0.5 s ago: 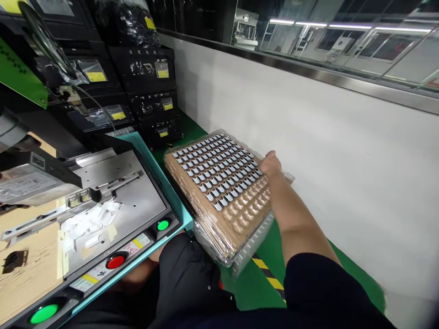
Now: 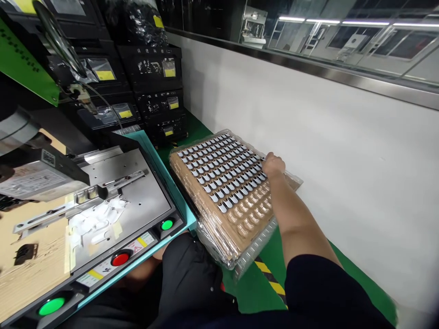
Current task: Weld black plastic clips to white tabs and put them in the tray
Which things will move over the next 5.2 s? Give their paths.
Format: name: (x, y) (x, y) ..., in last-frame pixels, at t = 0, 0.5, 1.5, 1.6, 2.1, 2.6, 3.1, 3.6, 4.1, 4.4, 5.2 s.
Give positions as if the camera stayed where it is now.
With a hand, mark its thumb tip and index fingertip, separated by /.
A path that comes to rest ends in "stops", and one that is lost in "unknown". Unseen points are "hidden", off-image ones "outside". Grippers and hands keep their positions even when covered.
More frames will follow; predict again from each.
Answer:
black plastic clip: (25, 253) (25, 253) (25, 253) (25, 253) (25, 253) (25, 253) (48, 222) (91, 187) (84, 189) stops
black plastic clip: hidden hidden hidden hidden hidden hidden (12, 265) (8, 262) (40, 209) (73, 193) (69, 193)

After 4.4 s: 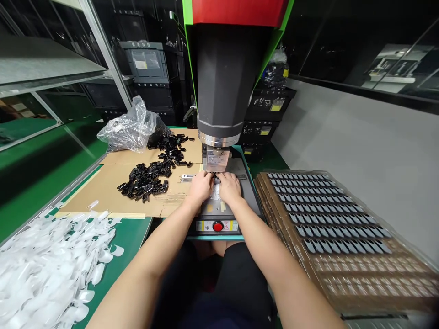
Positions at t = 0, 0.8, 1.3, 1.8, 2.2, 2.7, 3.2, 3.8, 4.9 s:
black plastic clip: (217, 177) (218, 176) (218, 176) (218, 176) (218, 176) (218, 176) (221, 175) (216, 213) (223, 225)
black plastic clip: (212, 176) (212, 176) (212, 176) (212, 176) (212, 176) (212, 176) (210, 174) (209, 214) (210, 225)
left hand: (212, 179)/(213, 176) (180, 224)/(186, 203) (193, 217)/(189, 199) (211, 201)/(203, 188) (210, 203)/(204, 187) (209, 191)/(206, 179) (215, 177)/(215, 174) (214, 219)/(210, 211) (210, 223)/(215, 216)
right hand: (222, 184)/(216, 176) (256, 225)/(251, 208) (232, 205)/(237, 188) (222, 200)/(229, 184) (223, 201)/(227, 184) (224, 193)/(227, 179) (217, 176)/(218, 173) (216, 219)/(217, 209) (225, 223)/(223, 214)

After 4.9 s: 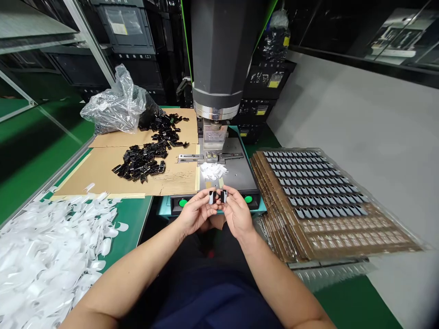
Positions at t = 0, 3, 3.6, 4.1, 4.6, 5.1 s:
left hand: (211, 196)/(215, 190) (216, 254)/(213, 254) (215, 267)/(214, 262) (219, 252)/(219, 246) (207, 177)/(209, 174) (213, 172)/(215, 172)

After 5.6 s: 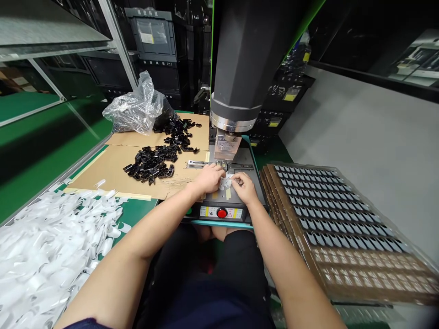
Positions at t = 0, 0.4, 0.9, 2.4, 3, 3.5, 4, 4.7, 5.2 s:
black plastic clip: hidden hidden hidden hidden hidden hidden (193, 179) (196, 175) (228, 164)
black plastic clip: hidden hidden hidden hidden hidden hidden (179, 180) (186, 181) (217, 163)
left hand: (218, 180)/(223, 178) (227, 180)/(224, 178) (224, 179)/(223, 179) (220, 169)/(219, 167) (206, 171)/(204, 165) (182, 178)/(183, 170) (182, 184)/(183, 176) (185, 184)/(187, 183) (217, 166)/(218, 164)
right hand: (233, 181)/(232, 180) (241, 174)/(244, 175) (240, 173)/(240, 171) (226, 169)/(222, 166) (225, 176)/(221, 162) (226, 177)/(222, 162) (205, 179)/(200, 173) (201, 177)/(197, 174) (230, 167)/(227, 162)

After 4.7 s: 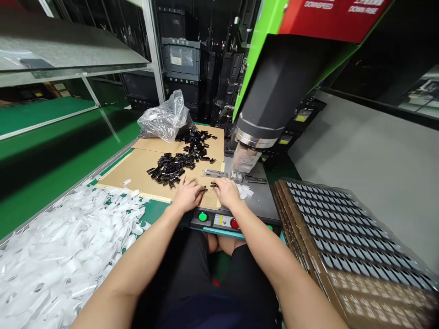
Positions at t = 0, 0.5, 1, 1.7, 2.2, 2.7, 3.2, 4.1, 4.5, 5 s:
black plastic clip: (213, 185) (244, 177) (242, 176) stops
black plastic clip: (204, 189) (234, 175) stops
black plastic clip: hidden hidden hidden hidden hidden hidden hidden (173, 178) (178, 181) (189, 183)
left hand: (202, 192)/(204, 191) (234, 178)/(234, 176) (236, 181)/(236, 176) (203, 218)/(217, 204) (207, 202)/(207, 193) (200, 193)/(199, 182) (181, 185)/(177, 179) (176, 181)/(175, 177) (178, 184)/(178, 178) (186, 181)/(185, 177)
right hand: (217, 187)/(213, 183) (245, 181)/(243, 175) (242, 182)/(239, 176) (271, 229)/(267, 211) (262, 207)/(262, 198) (255, 198)/(254, 194) stops

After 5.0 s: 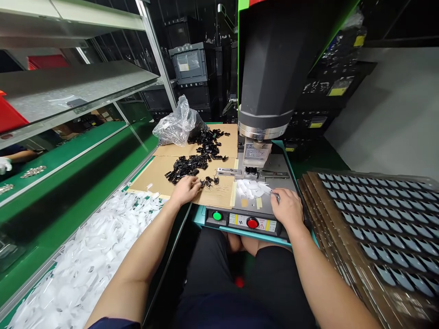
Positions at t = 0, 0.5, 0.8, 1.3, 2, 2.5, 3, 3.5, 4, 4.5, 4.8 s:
left hand: (198, 182)/(198, 178) (191, 184)/(192, 183) (192, 177)/(192, 177) (200, 173)/(201, 173) (206, 172)/(206, 170) (198, 166)/(199, 162) (202, 173)/(202, 170) (209, 169)/(210, 166) (186, 168)/(187, 166) (196, 172)/(194, 172) (183, 165)/(184, 164)

